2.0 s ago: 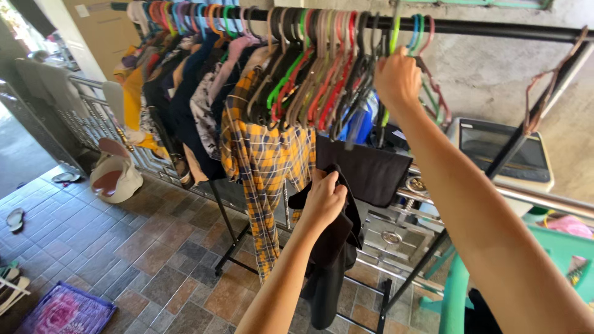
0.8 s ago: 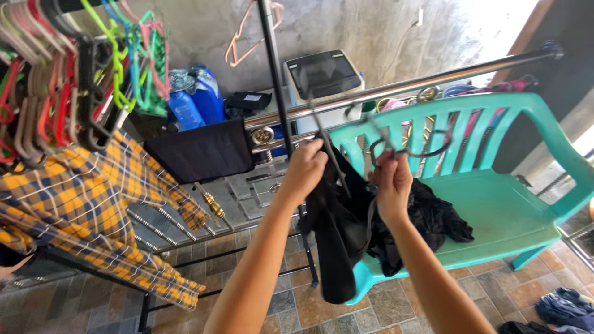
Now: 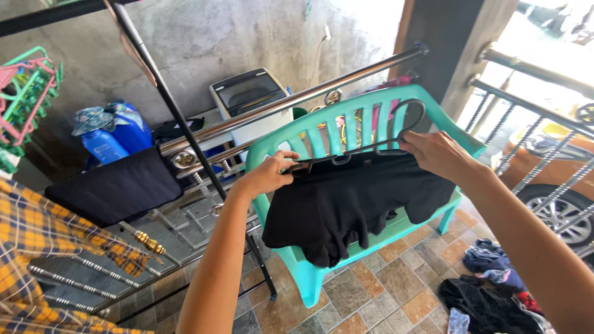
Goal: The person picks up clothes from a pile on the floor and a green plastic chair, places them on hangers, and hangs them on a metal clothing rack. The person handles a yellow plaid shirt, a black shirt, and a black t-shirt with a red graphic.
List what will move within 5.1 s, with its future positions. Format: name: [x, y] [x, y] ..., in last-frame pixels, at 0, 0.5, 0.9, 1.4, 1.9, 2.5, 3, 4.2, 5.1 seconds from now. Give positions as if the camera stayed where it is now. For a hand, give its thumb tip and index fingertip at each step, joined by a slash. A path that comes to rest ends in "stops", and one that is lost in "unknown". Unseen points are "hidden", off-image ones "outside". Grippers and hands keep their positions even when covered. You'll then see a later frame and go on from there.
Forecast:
black short-sleeved t-shirt: [353, 204] [393, 216] [380, 205] [358, 205] [317, 201] [290, 183] [284, 202] [307, 204] [221, 149]
dark gray plastic hanger: [381, 147] [381, 148] [376, 138] [345, 134] [318, 122] [306, 127] [270, 147] [301, 144] [173, 36]
small pinkish-brown hanger: [139, 51] [139, 51] [139, 51] [139, 51] [139, 51] [139, 51] [139, 51] [139, 51] [39, 70]
left hand: [290, 182]/[302, 172] [321, 161]/[323, 147] [317, 154]/[315, 149] [296, 151]/[291, 150] [200, 164]/[224, 171] [129, 161]/[139, 159] [193, 179]/[215, 192] [195, 153]/[184, 144] [76, 95]/[50, 68]
right hand: [407, 147]/[409, 143] [404, 146]/[399, 139] [395, 136]/[391, 130] [359, 136]/[359, 128] [349, 136]/[347, 127] [328, 137]/[329, 129] [296, 156]/[300, 145] [325, 166]/[330, 156] [181, 55]/[177, 40]

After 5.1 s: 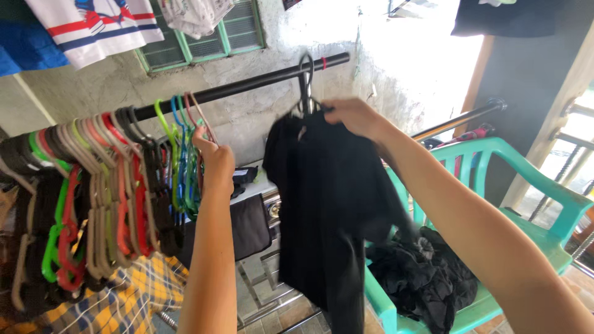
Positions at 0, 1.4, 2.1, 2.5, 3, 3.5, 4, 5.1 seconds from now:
black short-sleeved t-shirt: [329, 204] [284, 196] stops
dark gray plastic hanger: [307, 102] hidden hidden hidden [254, 118] stops
black long-sleeved shirt with white print: [408, 274] [408, 274] [389, 255] [418, 193] [467, 219] [463, 243] [456, 289] outside
left hand: [223, 153]/[205, 130] [408, 275]/[405, 263] [394, 287]/[382, 270] [416, 229]/[401, 226] [454, 189]/[436, 193] [449, 231]/[446, 231] [434, 256]/[429, 252] outside
right hand: [330, 119]/[323, 106] [432, 283]/[426, 277] [406, 250]/[406, 247] [448, 172]/[440, 169] [493, 225]/[480, 215] [482, 236]/[471, 218] [472, 266]/[464, 257] outside/[502, 331]

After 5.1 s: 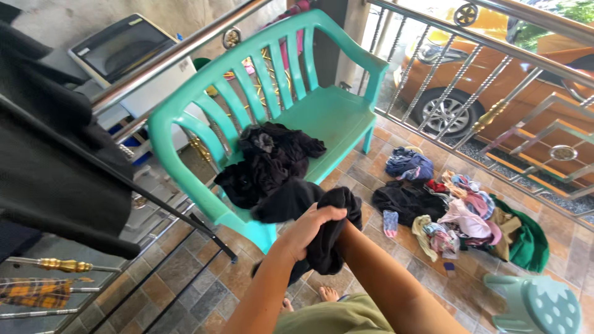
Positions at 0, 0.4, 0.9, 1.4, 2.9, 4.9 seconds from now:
black long-sleeved shirt with white print: [316, 223] [339, 208] [328, 198] [306, 154] [281, 191] [271, 165]
left hand: [340, 210]/[343, 211] [328, 191]/[327, 191] [296, 167]/[293, 173] [204, 159]/[213, 161] [261, 152]/[278, 155] [164, 143]/[173, 147]
right hand: [302, 197]/[298, 191] [310, 194]/[304, 187] [305, 179]/[300, 170] [405, 121]/[408, 120] [293, 174]/[286, 178] [360, 165]/[350, 145]

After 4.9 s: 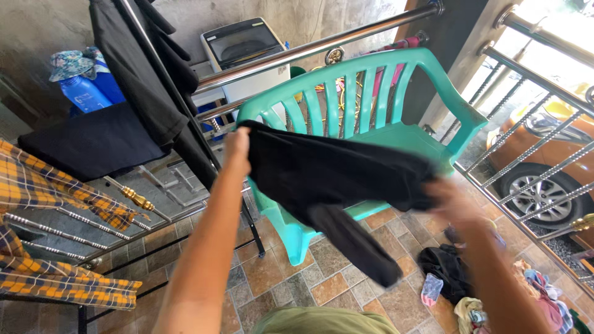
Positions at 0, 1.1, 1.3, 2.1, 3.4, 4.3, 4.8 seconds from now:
black long-sleeved shirt with white print: [334, 176] [339, 194] [344, 205] [321, 175] [139, 209] [186, 232] [263, 259]
lime green plastic hanger: hidden outside outside outside [11, 42] [126, 172] [233, 238]
left hand: [250, 126]/[255, 132] [317, 127]/[324, 131] [308, 147]/[313, 155] [279, 150]/[283, 148] [71, 179]/[56, 151] [135, 204]/[136, 172] [193, 233]/[207, 227]
right hand: [422, 208]/[419, 185] [360, 163]/[349, 129] [384, 177]/[351, 172] [354, 123]/[338, 118] outside [158, 193]/[156, 189] [262, 239]/[265, 232]

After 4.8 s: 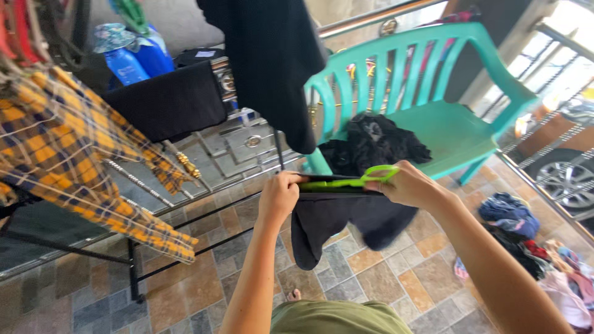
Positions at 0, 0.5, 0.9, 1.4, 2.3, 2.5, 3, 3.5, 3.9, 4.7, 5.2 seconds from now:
black long-sleeved shirt with white print: [348, 213] [458, 246] [418, 215] [261, 31] [248, 13] [248, 17] [315, 35] stops
lime green plastic hanger: [348, 182] [429, 165] [377, 145] outside outside stops
dark brownish-black shorts: [404, 144] [404, 144] [404, 144] [404, 144] [404, 144] [404, 144] [404, 144] [395, 150] [392, 156] [436, 83] [428, 123]
left hand: [295, 182]/[306, 178] [413, 198]/[419, 175] [374, 199]/[371, 191] [315, 104]/[266, 67] [278, 154]/[275, 158] [293, 180]/[289, 182] [374, 170]/[371, 162] [387, 133]/[385, 124] [369, 148]/[369, 139] [410, 84]/[413, 89] [427, 55]/[425, 65]
right hand: [368, 186]/[366, 182] [418, 175]/[429, 181] [390, 157]/[372, 149] outside [262, 68]/[252, 23] [295, 140]/[287, 115] [402, 158]/[397, 147] [410, 146]/[406, 140] [395, 144]/[398, 135] [467, 50]/[449, 54] [478, 90]/[476, 86]

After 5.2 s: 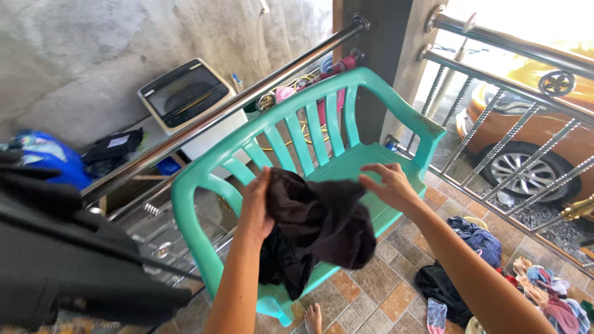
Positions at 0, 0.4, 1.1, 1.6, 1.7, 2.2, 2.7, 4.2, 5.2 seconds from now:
dark brownish-black shorts: [320, 218] [305, 246] [313, 235] [346, 247] [333, 239] [307, 228] [276, 281] outside outside
left hand: [269, 168]/[278, 171] [299, 238]/[301, 190] [296, 224]/[318, 215] [285, 248]/[267, 233] [290, 229]/[263, 229] [282, 216]/[276, 204] [224, 245]/[232, 259] outside/[48, 331] outside
right hand: [357, 181]/[357, 171] [325, 228]/[322, 216] [371, 204]/[355, 201] [396, 226]/[378, 220] [390, 212]/[381, 205] [323, 196]/[303, 175] [248, 202]/[244, 196] [178, 258]/[174, 258] outside

